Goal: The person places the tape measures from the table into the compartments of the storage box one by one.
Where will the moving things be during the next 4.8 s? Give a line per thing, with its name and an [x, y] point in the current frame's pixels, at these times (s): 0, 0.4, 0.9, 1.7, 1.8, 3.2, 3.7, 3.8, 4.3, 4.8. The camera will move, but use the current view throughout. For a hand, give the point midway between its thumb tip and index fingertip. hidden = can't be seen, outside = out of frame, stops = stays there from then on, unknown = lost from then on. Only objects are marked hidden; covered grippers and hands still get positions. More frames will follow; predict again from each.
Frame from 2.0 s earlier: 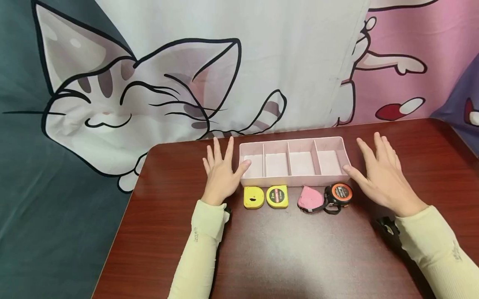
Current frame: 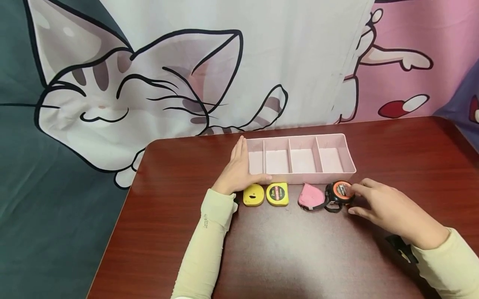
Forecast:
right hand: [349, 204] [350, 203] [342, 199] [337, 195] [337, 195] [338, 193] [340, 190] [340, 190] [341, 188] [343, 187]

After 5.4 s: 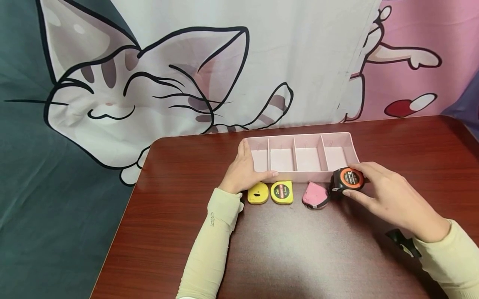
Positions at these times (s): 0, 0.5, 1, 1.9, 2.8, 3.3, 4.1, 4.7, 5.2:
black and orange tape measure: [349, 179] [349, 176] [351, 172] [351, 163] [348, 157] [346, 155] [343, 153] stops
right hand: [349, 180] [350, 178] [351, 174] [349, 164] [348, 158] [346, 155] [343, 154] stops

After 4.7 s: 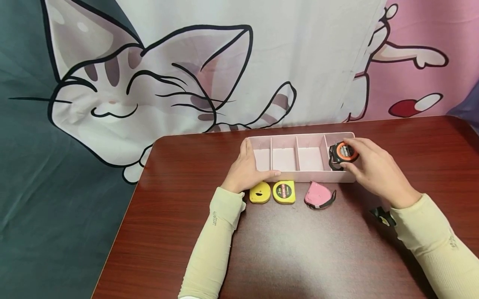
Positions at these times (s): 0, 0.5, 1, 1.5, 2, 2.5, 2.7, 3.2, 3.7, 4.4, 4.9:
right hand: [345, 153] [343, 154] [341, 153] [340, 155] [339, 156] [338, 156] [338, 157] [337, 160] [339, 159] [341, 157] [343, 159]

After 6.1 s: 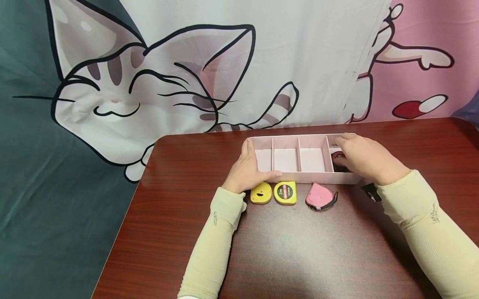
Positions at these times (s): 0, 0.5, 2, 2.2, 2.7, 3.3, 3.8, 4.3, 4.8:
right hand: [335, 151] [334, 151] [331, 170] [330, 171] [326, 178] [320, 190] [317, 193] [315, 195] [313, 199]

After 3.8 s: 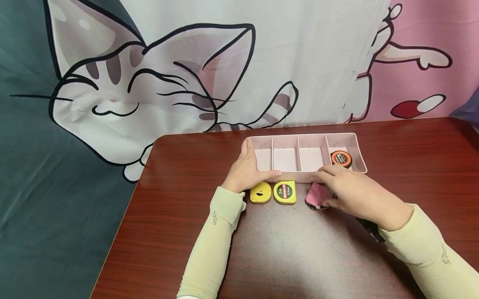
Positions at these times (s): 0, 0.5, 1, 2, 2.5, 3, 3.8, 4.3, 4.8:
right hand: [317, 192] [315, 194] [312, 198] [310, 202] [312, 202] [314, 201] stops

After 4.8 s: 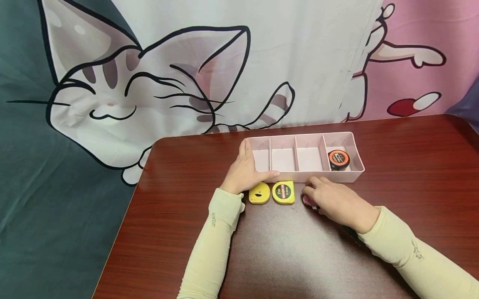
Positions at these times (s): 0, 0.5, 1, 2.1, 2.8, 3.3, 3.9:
right hand: [314, 204] [312, 201] [314, 202] [311, 199] [311, 199] stops

